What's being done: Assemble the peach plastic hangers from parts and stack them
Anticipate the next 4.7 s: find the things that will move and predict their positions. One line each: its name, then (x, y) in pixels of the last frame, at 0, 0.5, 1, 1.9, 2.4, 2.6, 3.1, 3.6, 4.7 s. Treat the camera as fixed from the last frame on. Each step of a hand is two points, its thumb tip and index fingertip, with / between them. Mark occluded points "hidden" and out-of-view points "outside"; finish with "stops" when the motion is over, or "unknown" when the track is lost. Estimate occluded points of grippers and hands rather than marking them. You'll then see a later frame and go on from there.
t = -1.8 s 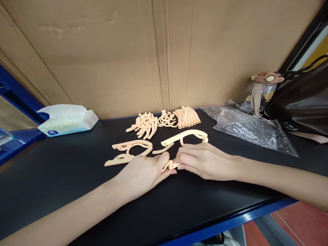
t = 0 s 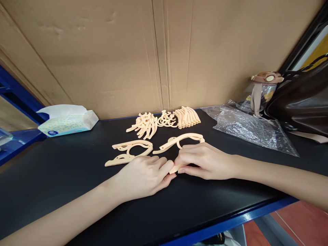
peach folding hanger body with hook: (184, 141) (186, 151) (188, 153) (192, 154) (191, 155) (189, 155) (189, 152) (188, 153) (189, 162)
small peach hanger clip arm: hidden hidden hidden hidden (175, 154) (178, 154) (182, 153) (190, 158) hidden
left hand: (174, 173)/(163, 175) (170, 166)/(161, 170) (174, 180)/(166, 179) (174, 177)/(182, 176) (167, 175)/(180, 176) (171, 182)/(174, 182) (172, 179)/(172, 180) (170, 177)/(181, 176) (166, 168)/(177, 169)
right hand: (181, 170)/(179, 171) (187, 145)/(185, 147) (184, 143)/(184, 144) (191, 138)/(183, 138) (190, 139)/(182, 140) (187, 140)/(182, 140) (189, 136)/(184, 136) (187, 140)/(183, 140) (183, 155)/(179, 150)

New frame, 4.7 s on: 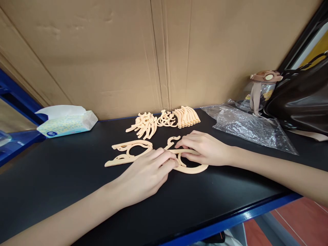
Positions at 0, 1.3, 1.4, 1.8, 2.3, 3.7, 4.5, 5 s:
peach folding hanger body with hook: (189, 161) (178, 185) (174, 186) (170, 186) (169, 180) (172, 152) stops
small peach hanger clip arm: (169, 143) (169, 143) (169, 143) (169, 143) (175, 138) (189, 136) (190, 142) (192, 139)
left hand: (166, 167)/(177, 169) (174, 168)/(175, 167) (173, 171)/(172, 168) (166, 165)/(169, 168) (166, 164)/(170, 168) (169, 162)/(168, 167) (171, 164)/(173, 168) (171, 163)/(173, 168)
right hand: (183, 154)/(178, 150) (188, 168)/(180, 164) (187, 174)/(179, 164) (183, 169)/(185, 163) (187, 145)/(184, 147) (191, 140)/(192, 143) (185, 149)/(196, 150) (184, 147)/(200, 146)

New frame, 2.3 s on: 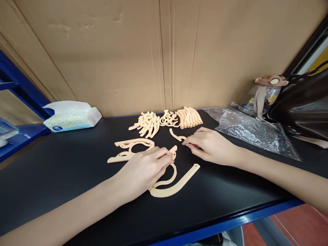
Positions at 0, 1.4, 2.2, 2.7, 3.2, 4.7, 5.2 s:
peach folding hanger body with hook: (170, 178) (175, 151) (176, 151) (175, 150) (176, 151) (177, 152) (179, 155)
small peach hanger clip arm: (178, 137) (192, 136) (192, 141) (194, 139) (196, 140) (201, 143) (204, 145)
left hand: (168, 162)/(171, 167) (172, 161)/(170, 165) (173, 162)/(175, 166) (173, 162)/(174, 166) (174, 162)/(179, 161) (175, 163)/(180, 159) (174, 166)/(183, 159)
right hand: (190, 145)/(186, 146) (193, 140)/(194, 143) (187, 149)/(198, 150) (186, 147)/(202, 146) (188, 147)/(203, 147) (198, 148)/(204, 150) (206, 140)/(204, 148)

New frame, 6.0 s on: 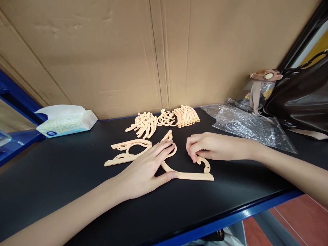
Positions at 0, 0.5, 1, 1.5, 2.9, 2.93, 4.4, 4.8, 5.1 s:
peach folding hanger body with hook: (174, 163) (174, 163) (172, 161) (171, 153) (183, 167) (183, 167) (155, 137) (133, 147) (133, 147)
small peach hanger clip arm: (204, 163) (204, 165) (185, 168) hidden (173, 171) (173, 171) (145, 143) hidden hidden
left hand: (177, 175)/(177, 148) (177, 174)/(176, 144) (178, 176)/(171, 138) (171, 163)/(170, 141) (174, 182)/(177, 146) (174, 180)/(177, 145) (159, 149)/(159, 123) (137, 155)/(140, 135) (139, 157)/(142, 136)
right hand: (197, 154)/(198, 164) (188, 155)/(193, 155) (186, 185)/(182, 167) (188, 156)/(183, 157) (184, 141)/(180, 141) (184, 141)/(181, 140) (183, 141)/(178, 148) (181, 148)/(177, 153) (181, 149)/(178, 154)

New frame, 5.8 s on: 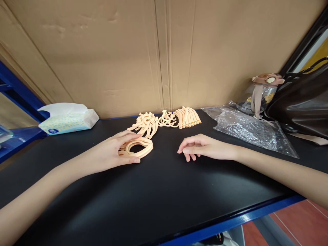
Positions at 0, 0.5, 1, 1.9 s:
left hand: (141, 158)/(143, 137) (138, 160)/(140, 136) (137, 159)/(139, 134) (131, 156)/(136, 133)

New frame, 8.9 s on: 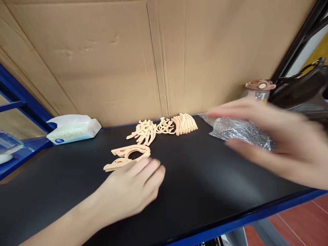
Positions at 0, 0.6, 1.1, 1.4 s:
left hand: (159, 175)/(165, 166) (173, 160)/(174, 150) stops
right hand: (215, 145)/(197, 125) (177, 154)/(172, 147) (178, 154)/(172, 147) (184, 137)/(179, 134)

